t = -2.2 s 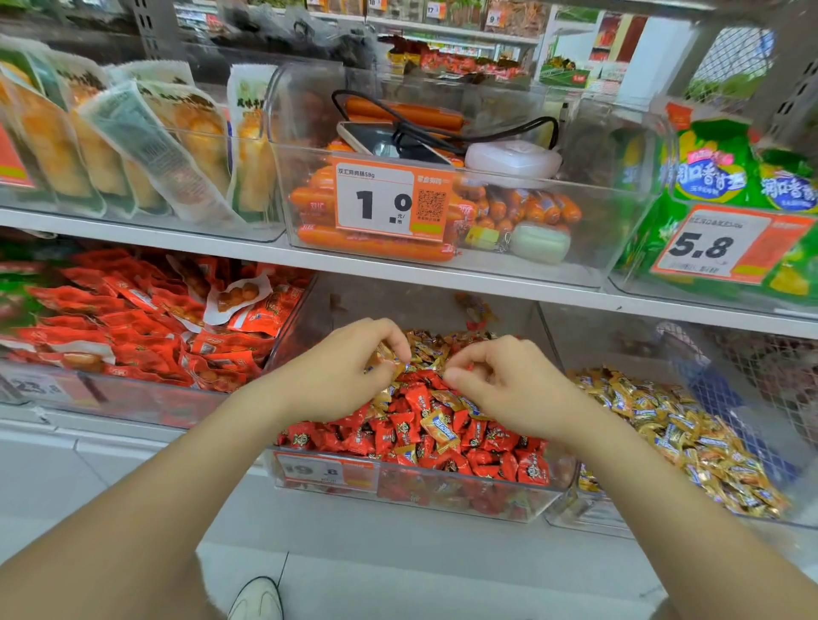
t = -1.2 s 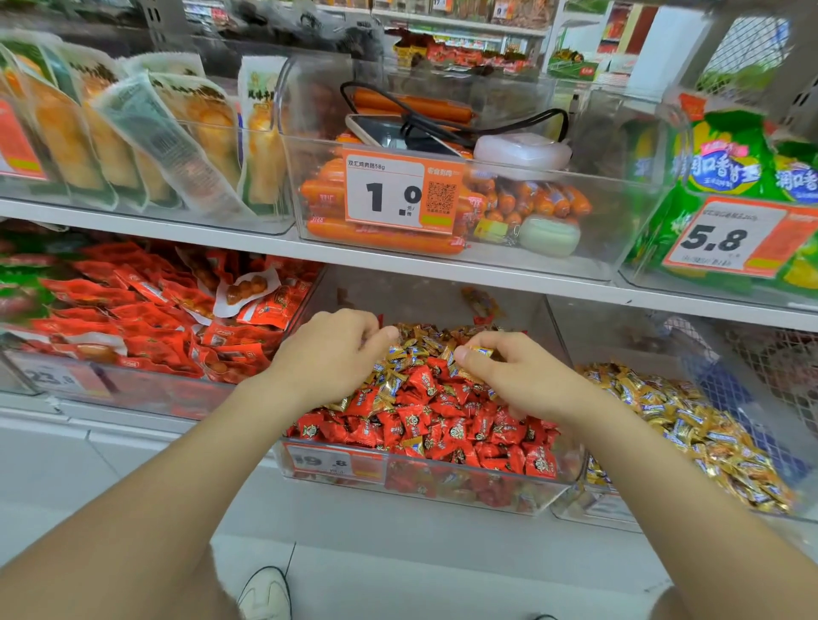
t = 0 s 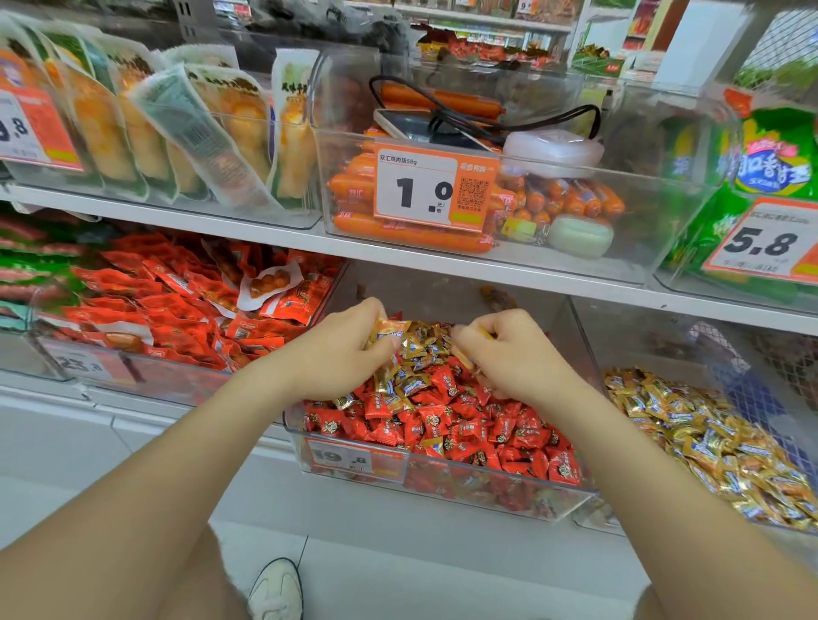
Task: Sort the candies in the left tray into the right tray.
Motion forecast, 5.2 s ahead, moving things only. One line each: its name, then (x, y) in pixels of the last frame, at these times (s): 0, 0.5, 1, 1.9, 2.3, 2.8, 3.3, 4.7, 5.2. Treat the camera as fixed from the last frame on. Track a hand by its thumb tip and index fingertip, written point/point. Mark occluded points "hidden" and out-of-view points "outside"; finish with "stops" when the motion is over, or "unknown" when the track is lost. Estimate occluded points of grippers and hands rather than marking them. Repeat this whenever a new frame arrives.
handful of gold-wrapped candies: (387, 332) (396, 345) (404, 357) (383, 366) (373, 370) (376, 357) (375, 325) hidden hidden
handful of gold-wrapped candies: (470, 345) (466, 346) (461, 347) hidden hidden (419, 337) (423, 352) (754, 437) hidden
left hand: (401, 337)/(384, 344) (403, 377)/(385, 379) (400, 370)/(394, 362) (374, 417)/(359, 395) (385, 395)/(381, 387) (382, 377)/(354, 378) (384, 342)/(373, 348) (686, 455)/(699, 433) (431, 346)/(422, 347)
right hand: (458, 329)/(470, 365) (403, 401)/(415, 389) (424, 338)/(465, 373) (441, 329)/(480, 365) (423, 325)/(440, 344) (398, 351)/(402, 322) (406, 365)/(413, 345) (729, 466)/(723, 410) (541, 383)/(523, 369)

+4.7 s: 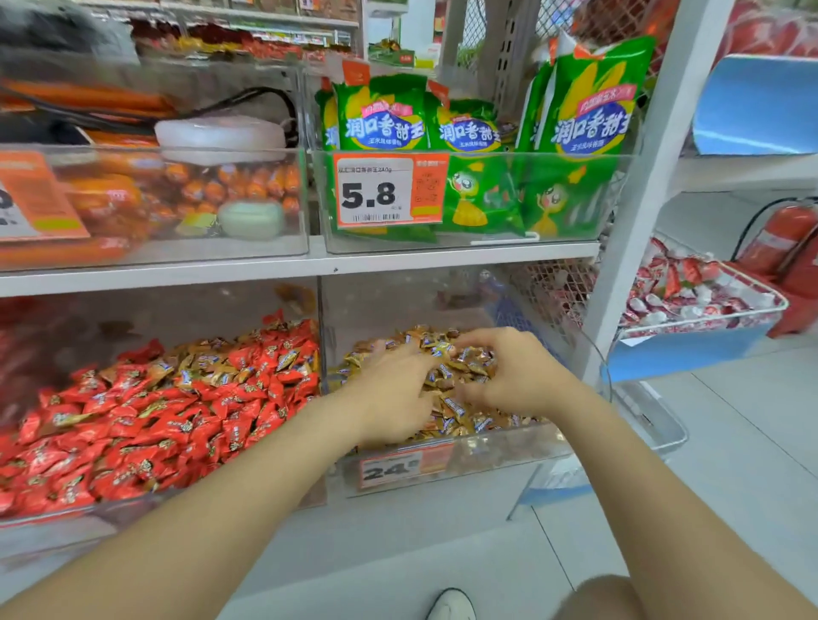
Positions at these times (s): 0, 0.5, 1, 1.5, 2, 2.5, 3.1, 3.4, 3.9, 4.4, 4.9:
scoop of mixed gold and red candies: hidden hidden (165, 356) (148, 354) (160, 405) hidden hidden hidden hidden hidden hidden
handful of gold-wrapped candies: hidden hidden hidden hidden hidden (114, 380) (113, 396) (81, 383) (100, 411) (118, 438) (122, 443)
handful of gold-wrapped candies: hidden hidden hidden hidden hidden (216, 355) (229, 357) (226, 376) (223, 406) (195, 380) (195, 377)
left hand: (416, 397)/(437, 372) (138, 372)/(147, 373) (134, 385)/(150, 376) (139, 401)/(148, 364) (149, 449)/(167, 385) (145, 391)/(143, 378) (157, 421)/(152, 395) (131, 376)/(125, 393) (84, 411)/(113, 426) (133, 464)/(133, 432) (126, 459)/(134, 420)
right hand: (452, 393)/(452, 346) (245, 376)/(231, 367) (169, 361)/(169, 335) (162, 390)/(158, 367) (172, 430)/(156, 394) (194, 340)/(187, 350) (182, 353)/(203, 382) (167, 495)/(217, 401) (204, 422)/(212, 407) (174, 391)/(190, 394) (133, 440)/(163, 414)

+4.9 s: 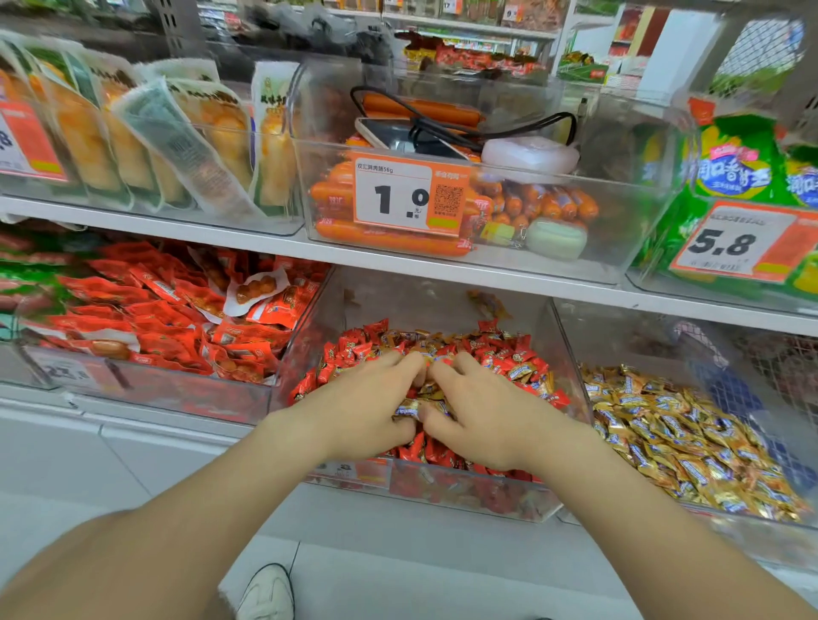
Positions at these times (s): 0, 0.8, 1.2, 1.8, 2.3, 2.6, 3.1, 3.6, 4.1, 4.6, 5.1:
handful of gold-wrapped candies: (409, 408) (372, 368) (382, 378) (381, 374) (481, 366) (682, 390) hidden hidden hidden hidden hidden
handful of gold-wrapped candies: (484, 371) (478, 366) (477, 388) (447, 421) (633, 359) (702, 406) (719, 418) hidden hidden hidden hidden
handful of gold-wrapped candies: hidden hidden hidden hidden hidden hidden hidden hidden hidden (410, 343) (426, 368)
handful of gold-wrapped candies: hidden hidden hidden hidden hidden hidden hidden hidden hidden (449, 342) (476, 336)
left hand: (411, 422)/(419, 391) (390, 388)/(398, 380) (398, 408)/(381, 390) (403, 372)/(380, 396) (498, 359)/(488, 379) (684, 392)/(718, 390) (666, 455)/(655, 415) (411, 345)/(434, 351) (405, 373)/(432, 351) (421, 356)/(431, 355) (447, 414)/(450, 376)
right hand: (422, 408)/(427, 390) (448, 355)/(453, 364) (449, 389)/(436, 398) (415, 447)/(419, 435) (589, 350)/(608, 367) (687, 419)/(667, 384) (710, 429)/(696, 394) (515, 368)/(488, 360) (458, 382)/(417, 349) (446, 339)/(430, 333) (462, 335)/(455, 335)

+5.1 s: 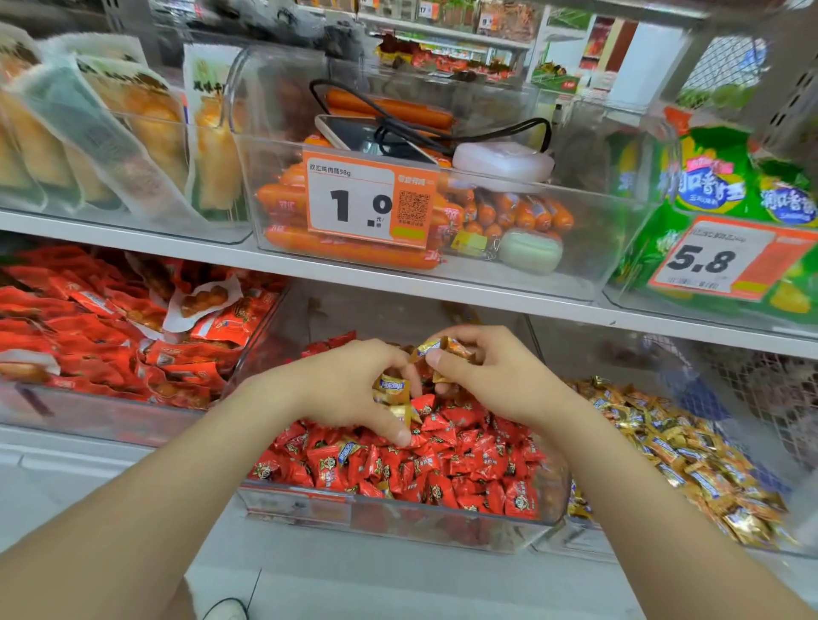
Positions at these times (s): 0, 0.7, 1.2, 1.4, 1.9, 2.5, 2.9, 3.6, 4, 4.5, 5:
handful of gold-wrapped candies: (392, 390) (350, 366) (334, 401) (333, 407) (351, 353) (359, 379) (345, 370) (356, 351) (352, 340) (372, 371) (381, 364)
handful of gold-wrapped candies: (446, 354) (444, 375) (446, 373) (434, 372) (439, 392) (432, 383) (448, 376) (432, 368) (428, 359) stops
left hand: (414, 442)/(419, 397) (394, 370)/(353, 386) (360, 461)/(346, 435) (355, 466)/(337, 439) (355, 357)/(371, 368) (364, 395)/(365, 399) (367, 378)/(373, 381) (374, 354)/(353, 357) (345, 338)/(363, 350) (379, 384)/(392, 366) (386, 371)/(384, 357)
right hand: (431, 353)/(424, 353) (437, 356)/(426, 362) (424, 342)/(408, 349) (385, 387)/(406, 386) (407, 432)/(406, 397) (410, 397)/(422, 387) (440, 372)/(453, 390) (416, 339)/(427, 355) (425, 330)/(430, 360) (409, 343)/(411, 350) (419, 333)/(408, 344)

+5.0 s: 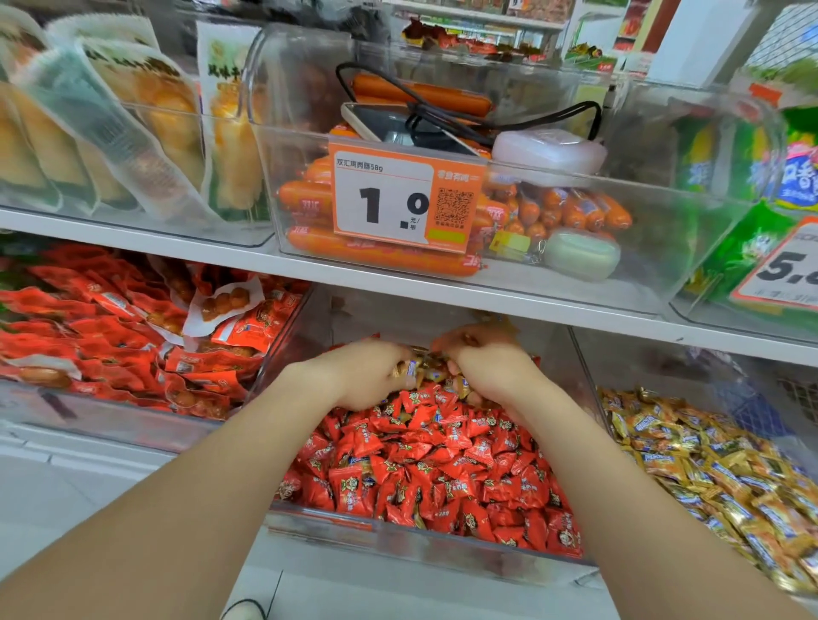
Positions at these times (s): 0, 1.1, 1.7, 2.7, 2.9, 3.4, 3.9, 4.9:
handful of gold-wrapped candies: (408, 371) (462, 388) (728, 450) hidden hidden hidden hidden hidden
handful of gold-wrapped candies: (458, 368) (600, 419) (775, 484) hidden hidden hidden hidden hidden
scoop of mostly red candies: hidden hidden hidden hidden hidden (433, 363) (433, 355) (419, 412)
left hand: (413, 378)/(410, 363) (486, 378)/(491, 383) (740, 475)/(731, 450) (395, 366)/(328, 343) (384, 340)/(362, 367) (413, 317)/(387, 341) (423, 309)/(422, 313) (385, 482)/(392, 361)
right hand: (450, 339)/(437, 351) (573, 394)/(554, 405) (747, 492)/(731, 455) (479, 404)/(519, 386) (489, 365)/(491, 381) (472, 345)/(455, 356) (452, 365)/(434, 347) (438, 466)/(425, 355)

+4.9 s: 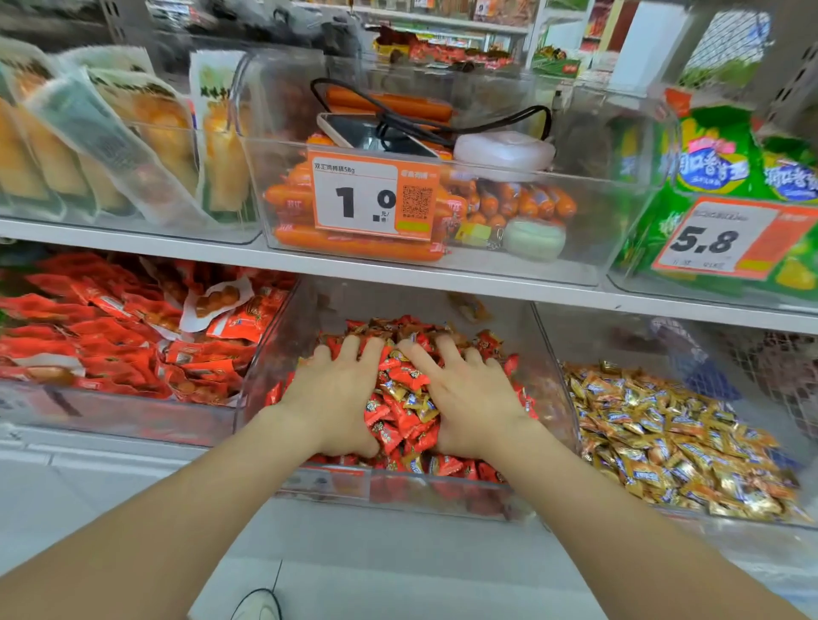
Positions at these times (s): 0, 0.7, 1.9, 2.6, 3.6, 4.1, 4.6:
handful of gold-wrapped candies: hidden hidden (418, 430) (418, 393) (349, 358) hidden hidden
handful of gold-wrapped candies: hidden hidden (492, 351) (448, 375) (478, 352) (459, 369) (441, 386)
left hand: (373, 454)/(375, 346) (407, 439)/(402, 399) (422, 454)/(427, 416) (425, 407)/(425, 397) (378, 301)/(371, 341) (405, 338)/(383, 359) (373, 389)/(344, 356)
right hand: (421, 439)/(405, 338) (402, 430)/(409, 407) (467, 339)/(461, 350) (436, 389)/(424, 355) (469, 328)/(460, 337) (436, 335)/(444, 358) (411, 403)/(444, 390)

